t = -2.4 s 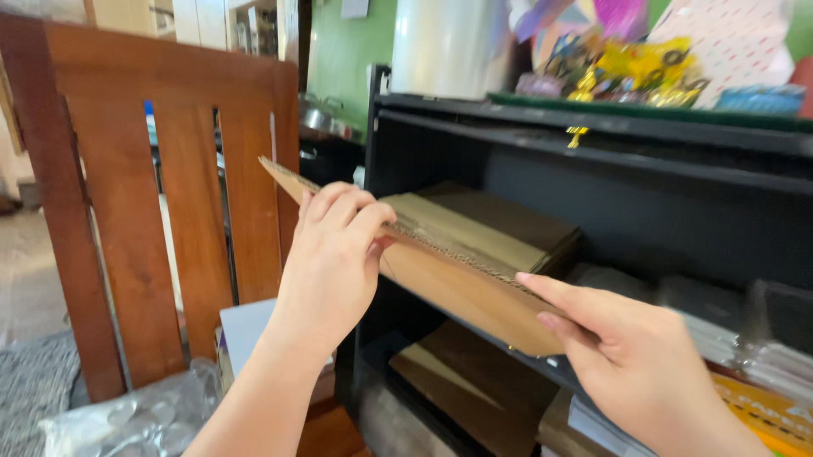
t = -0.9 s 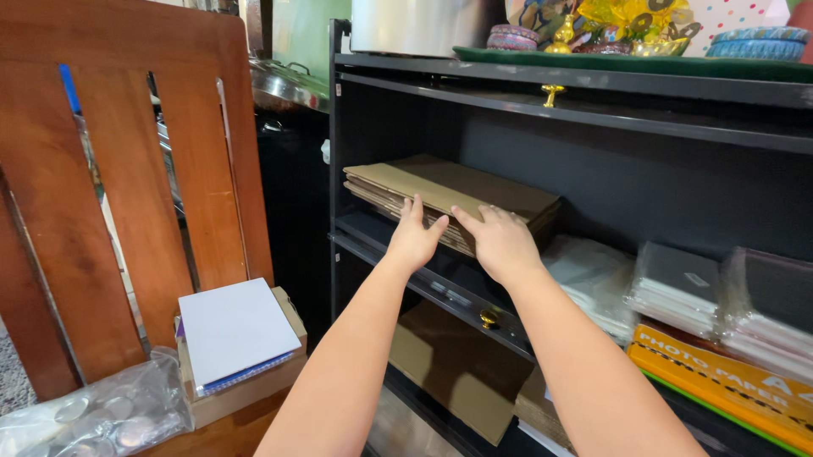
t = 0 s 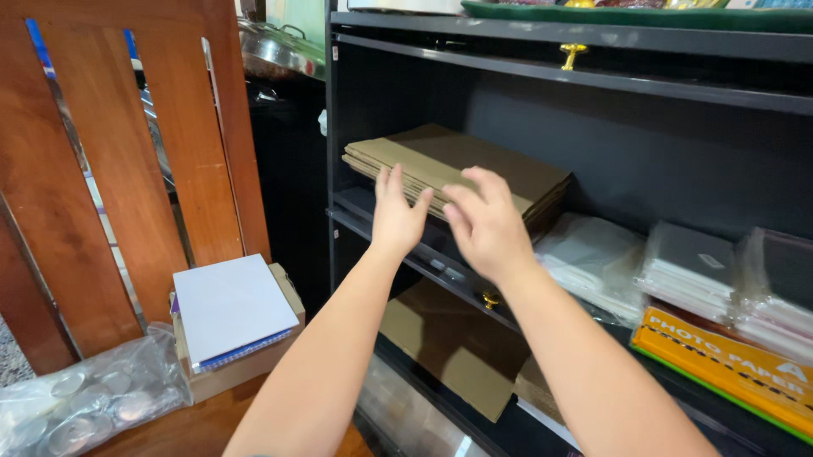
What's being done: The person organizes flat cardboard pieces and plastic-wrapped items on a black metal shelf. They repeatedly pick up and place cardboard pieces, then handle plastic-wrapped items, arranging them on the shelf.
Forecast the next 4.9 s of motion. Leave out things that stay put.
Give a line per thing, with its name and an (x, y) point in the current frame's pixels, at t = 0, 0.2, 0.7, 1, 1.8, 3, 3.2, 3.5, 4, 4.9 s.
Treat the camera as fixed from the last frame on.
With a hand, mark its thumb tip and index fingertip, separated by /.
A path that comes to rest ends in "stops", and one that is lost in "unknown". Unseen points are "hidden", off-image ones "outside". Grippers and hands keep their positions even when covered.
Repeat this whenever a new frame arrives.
flat brown cardboard piece: (455, 343) (455, 343) (455, 343) (455, 343) (421, 349) (416, 331) (418, 337) (417, 333) (384, 334) (367, 377)
left hand: (433, 194)/(399, 169) (400, 238)/(373, 208) (401, 372)/(382, 348) (391, 380)/(389, 365) (393, 391)/(404, 378) (394, 377)/(396, 350) (396, 376)/(399, 352) (391, 367)/(395, 346) (375, 355)/(380, 350) (311, 371)/(344, 329)
right hand: (450, 214)/(448, 195) (408, 327)/(404, 314) (444, 397)/(444, 392) (447, 406)/(445, 393) (435, 404)/(440, 392) (440, 383)/(435, 376) (453, 394)/(439, 358) (463, 382)/(454, 359) (436, 388)/(427, 365) (500, 447)/(462, 402)

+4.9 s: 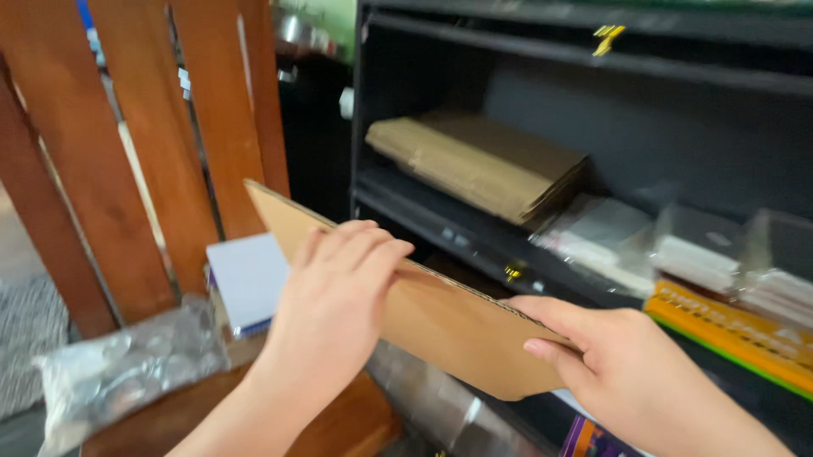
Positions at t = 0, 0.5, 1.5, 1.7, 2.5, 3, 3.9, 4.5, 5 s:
flat brown cardboard piece: (413, 305) (431, 126) (493, 141) (489, 143) stops
left hand: (375, 286)/(404, 251) (425, 169)/(421, 115) (470, 213)/(457, 161) (476, 220)/(461, 168) (481, 219)/(459, 171) (486, 206)/(457, 174) (486, 208)/(457, 175) (493, 213)/(459, 174) (493, 215)/(460, 172)
right hand: (538, 353)/(502, 321) (685, 216)/(631, 186) (513, 186)/(493, 167) (510, 195)/(489, 177) (497, 188)/(499, 178) (494, 193)/(513, 183) (497, 198)/(515, 189) (496, 212)/(514, 190) (497, 217)/(513, 188)

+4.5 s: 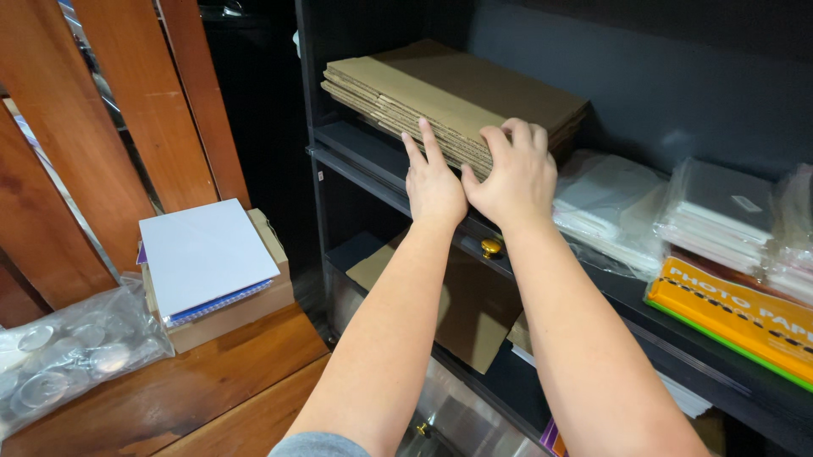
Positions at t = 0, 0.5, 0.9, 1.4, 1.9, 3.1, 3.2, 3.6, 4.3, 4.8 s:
flat brown cardboard piece: (462, 305) (462, 305) (462, 305) (462, 305) (462, 305) (390, 307) (390, 307) (388, 310) (357, 301) (354, 278)
left hand: (464, 172)/(421, 125) (463, 176)/(421, 122) (461, 179)/(421, 124) (434, 176)/(405, 137) (377, 284)/(367, 267) (413, 340)/(415, 326) (421, 340)/(419, 323) (422, 345)/(412, 326) (403, 324)/(408, 314) (404, 281)/(410, 277)
right hand: (463, 172)/(486, 143) (466, 178)/(485, 141) (466, 179)/(484, 144) (472, 164)/(489, 141) (407, 328)/(401, 317) (448, 363)/(456, 341) (448, 361)/(455, 341) (451, 363)/(455, 344) (428, 347)/(433, 325) (435, 324)/(436, 296)

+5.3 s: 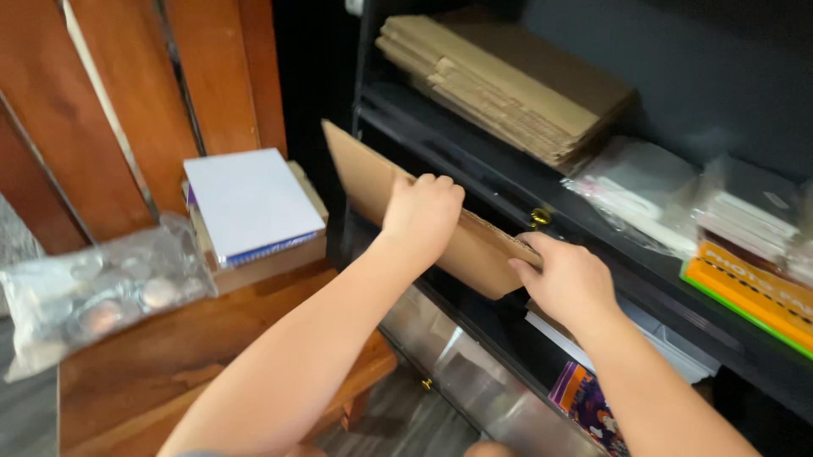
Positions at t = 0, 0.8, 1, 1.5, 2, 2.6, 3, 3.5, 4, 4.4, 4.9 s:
flat brown cardboard piece: (438, 228) (555, 107) (587, 50) (569, 18) (537, 52) (532, 54) (538, 69) stops
left hand: (448, 208)/(453, 211) (606, 148)/(631, 129) (565, 118)/(600, 81) (490, 134)/(522, 45) (517, 145)/(507, 70) (530, 156)/(519, 92) (526, 157)/(518, 96) (535, 323)/(535, 272) (490, 381)/(482, 352) (487, 421)/(481, 397) (485, 409)/(479, 387)
right hand: (523, 273)/(523, 248) (794, 248)/(753, 197) outside/(764, 146) (637, 104)/(601, 72) (573, 99)/(545, 79) (543, 112)/(538, 102) (561, 113)/(570, 84) (575, 256)/(580, 233) (566, 246)/(587, 225) (559, 248)/(585, 221) (554, 247)/(589, 227)

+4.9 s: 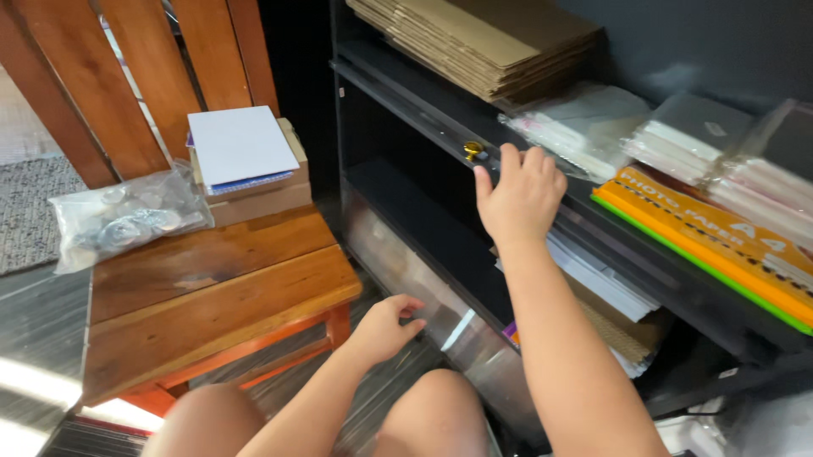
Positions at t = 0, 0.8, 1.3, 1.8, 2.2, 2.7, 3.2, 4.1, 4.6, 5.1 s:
pack of clear plastic sleeves with pink strip: (581, 127) (581, 127) (581, 127) (581, 127) (582, 103) (570, 100) (559, 103) (542, 147) (535, 159) (532, 166)
left hand: (422, 332)/(423, 315) (406, 350)/(415, 336) (415, 348)/(421, 333) (447, 273)/(451, 265) (508, 151)/(507, 145) (510, 121)/(496, 109) (485, 117)/(468, 132) (492, 154)/(495, 148) (497, 139)/(486, 163) (495, 170)/(488, 169)
right hand: (477, 180)/(508, 159) (479, 170)/(516, 157) (474, 170)/(509, 142) (522, 153)/(531, 126) (542, 149)/(545, 130) (559, 139)/(549, 146) (533, 139)/(530, 144) (588, 205)/(593, 193) (576, 218)/(573, 221) (563, 220)/(570, 212)

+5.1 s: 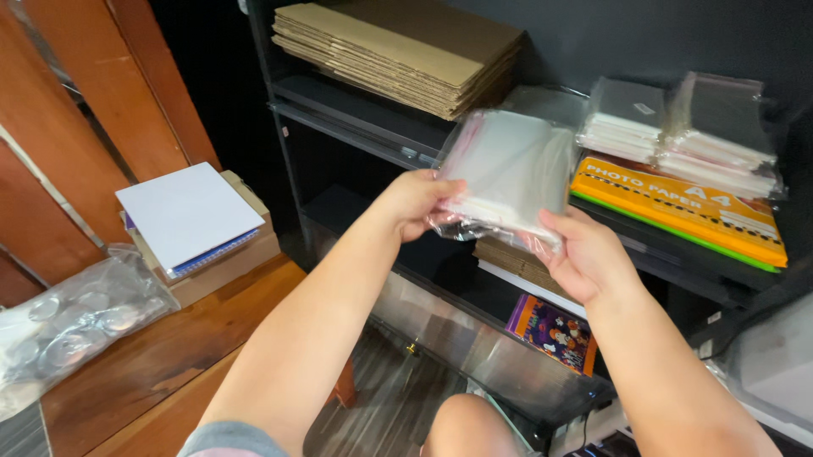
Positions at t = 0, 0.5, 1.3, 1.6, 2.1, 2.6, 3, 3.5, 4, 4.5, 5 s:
pack of clear plastic sleeves with pink strip: (504, 175) (455, 229) (366, 250) (375, 246) (380, 226) (392, 229) (389, 226) (371, 218) (363, 218) (355, 212) (355, 212)
left hand: (471, 186)/(459, 184) (415, 276)/(410, 256) (349, 290)/(336, 281) (354, 271)/(352, 272) (348, 237)/(338, 226) (375, 241)/(368, 238) (368, 243)/(365, 242) (362, 234)/(365, 234) (360, 235)/(363, 237) (373, 251)/(378, 253) (388, 208)/(390, 198)
right hand: (541, 217)/(541, 207) (504, 298)/(505, 263) (419, 292)/(421, 269) (422, 280)/(434, 257) (414, 237)/(416, 240) (423, 235)/(422, 237) (424, 236)/(423, 240) (403, 228)/(402, 232) (392, 225)/(403, 226) (399, 238)/(396, 227) (470, 153)/(463, 142)

